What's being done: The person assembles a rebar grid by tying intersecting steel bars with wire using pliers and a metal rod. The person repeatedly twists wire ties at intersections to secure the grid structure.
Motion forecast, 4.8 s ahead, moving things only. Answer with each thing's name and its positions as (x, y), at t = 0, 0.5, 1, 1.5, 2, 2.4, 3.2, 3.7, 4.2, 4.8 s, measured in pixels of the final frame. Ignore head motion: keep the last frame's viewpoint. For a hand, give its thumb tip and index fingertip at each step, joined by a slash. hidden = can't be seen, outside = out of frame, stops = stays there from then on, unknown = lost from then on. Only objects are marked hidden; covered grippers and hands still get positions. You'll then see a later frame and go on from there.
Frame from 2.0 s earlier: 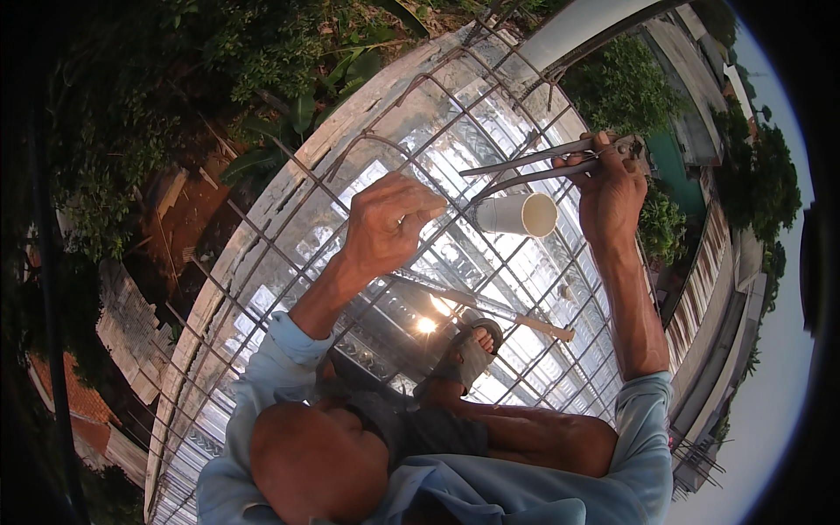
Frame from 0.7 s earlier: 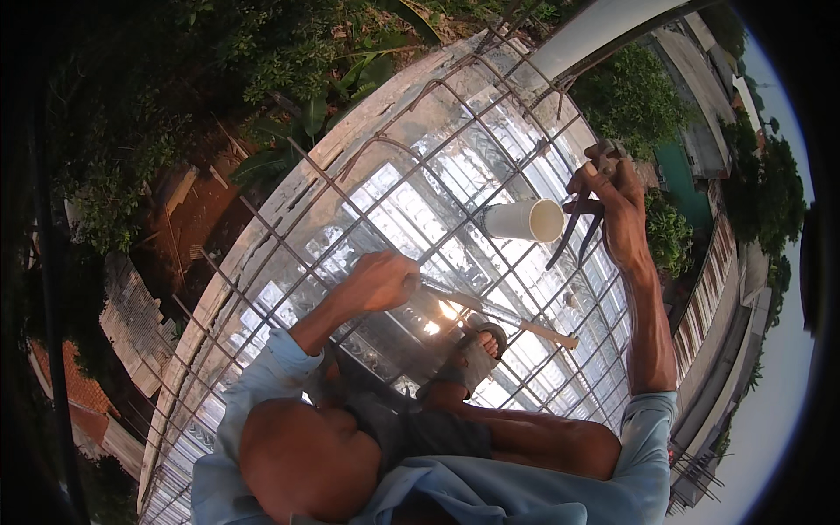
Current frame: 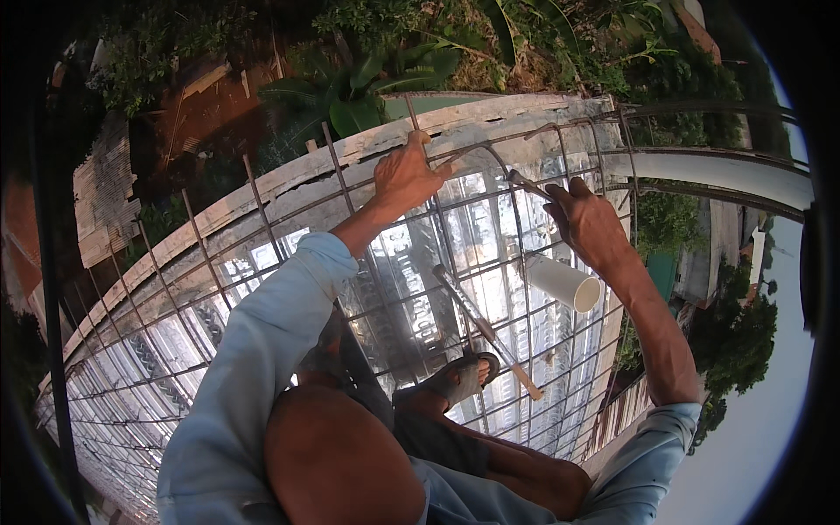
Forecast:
long-handled steel pliers: (549, 197) (540, 150) (507, 142) (499, 146) (500, 150) (508, 156) (516, 170) (521, 175) (512, 178) (508, 193)
left hand: (444, 168)/(421, 136) (455, 165)/(456, 148) (457, 164)/(457, 156) (454, 169)/(455, 152) (456, 168)/(459, 157) (456, 169)/(461, 157) (451, 170)/(444, 170) stops
right hand: (565, 208)/(560, 194) (550, 159)/(536, 131) (522, 166)/(502, 126) (514, 169)/(499, 132) (513, 165)/(506, 145) (521, 173)/(518, 160) (525, 183)/(525, 173) (522, 182)/(526, 171) (527, 194)/(520, 164) (510, 195)/(511, 209)

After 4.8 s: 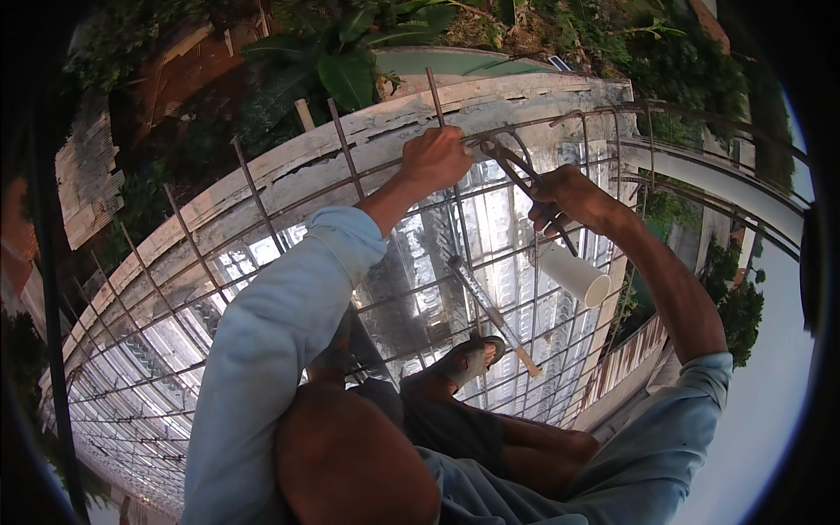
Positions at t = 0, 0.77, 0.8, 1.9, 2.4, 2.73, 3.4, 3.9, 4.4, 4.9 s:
long-handled steel pliers: (532, 186) (541, 159) (544, 155) (541, 177) (545, 166) (532, 183) (545, 173) (541, 181) (534, 204) (544, 183)
left hand: (466, 155)/(454, 149) (464, 157)/(457, 143) (464, 156)/(457, 142) (462, 149)/(455, 141) (462, 149)/(456, 141) (461, 150)/(455, 140) (459, 148)/(449, 141) (462, 149)/(456, 137) (461, 151)/(453, 138) (449, 146)/(445, 101)
right hand: (534, 190)/(532, 202) (566, 176)/(555, 147) (565, 173)/(556, 146) (561, 200)/(547, 173) (561, 193)/(554, 165) (550, 210)/(549, 197) (560, 197)/(554, 162) (553, 198)/(554, 181) (540, 202)/(533, 213) (553, 210)/(560, 176)

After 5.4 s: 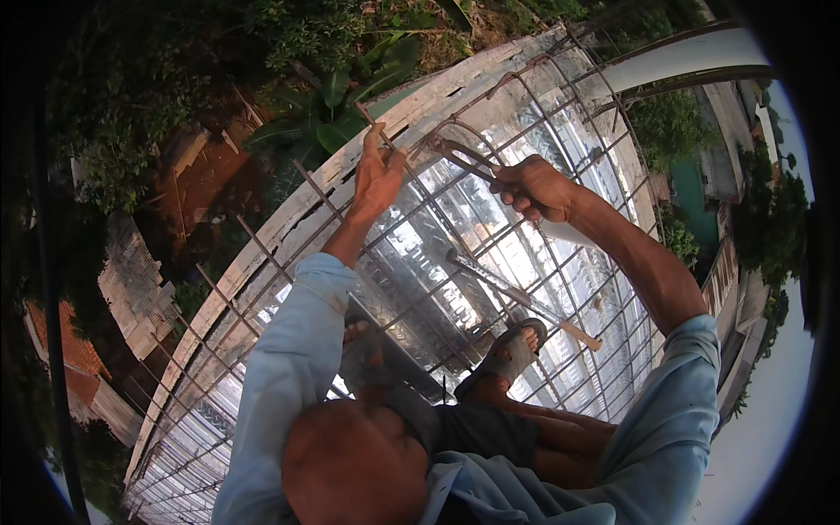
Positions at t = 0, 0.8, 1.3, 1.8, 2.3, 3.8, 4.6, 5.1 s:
long-handled steel pliers: (486, 171) (500, 188) (497, 203) (497, 203) (497, 203) hidden hidden hidden
shiny metal rod: (524, 298) (524, 298) (524, 298) (515, 296) (515, 305) (413, 124) (218, 105) (226, 74)
left hand: (401, 152)/(380, 126) (374, 176)/(368, 155) (437, 225)/(445, 214) (495, 305)/(505, 290) (489, 305)/(484, 289) (345, 29)/(354, 10) (136, 125)/(137, 107) (150, 77)/(155, 58)
right hand: (492, 169)/(501, 195) (513, 225)/(517, 217) (598, 318)/(597, 313) (555, 302)/(556, 298) (603, 367)/(607, 367) (398, 151)/(407, 152) (468, 186)/(474, 165) (454, 142)/(462, 118)

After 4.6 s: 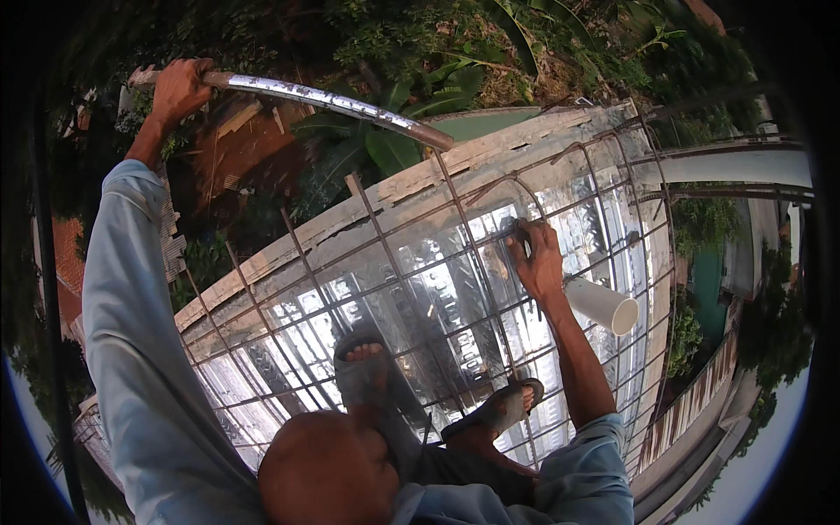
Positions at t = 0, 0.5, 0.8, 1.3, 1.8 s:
shiny metal rod: (291, 91) (306, 62) (311, 61) (310, 61) (318, 63)
left hand: (203, 82)/(208, 65) (228, 37)/(239, 20) (243, 24)/(255, 5) (238, 26)/(254, 5) (245, 24)/(259, 5)
right hand: (511, 243)/(522, 224) (509, 197)/(523, 175) stops

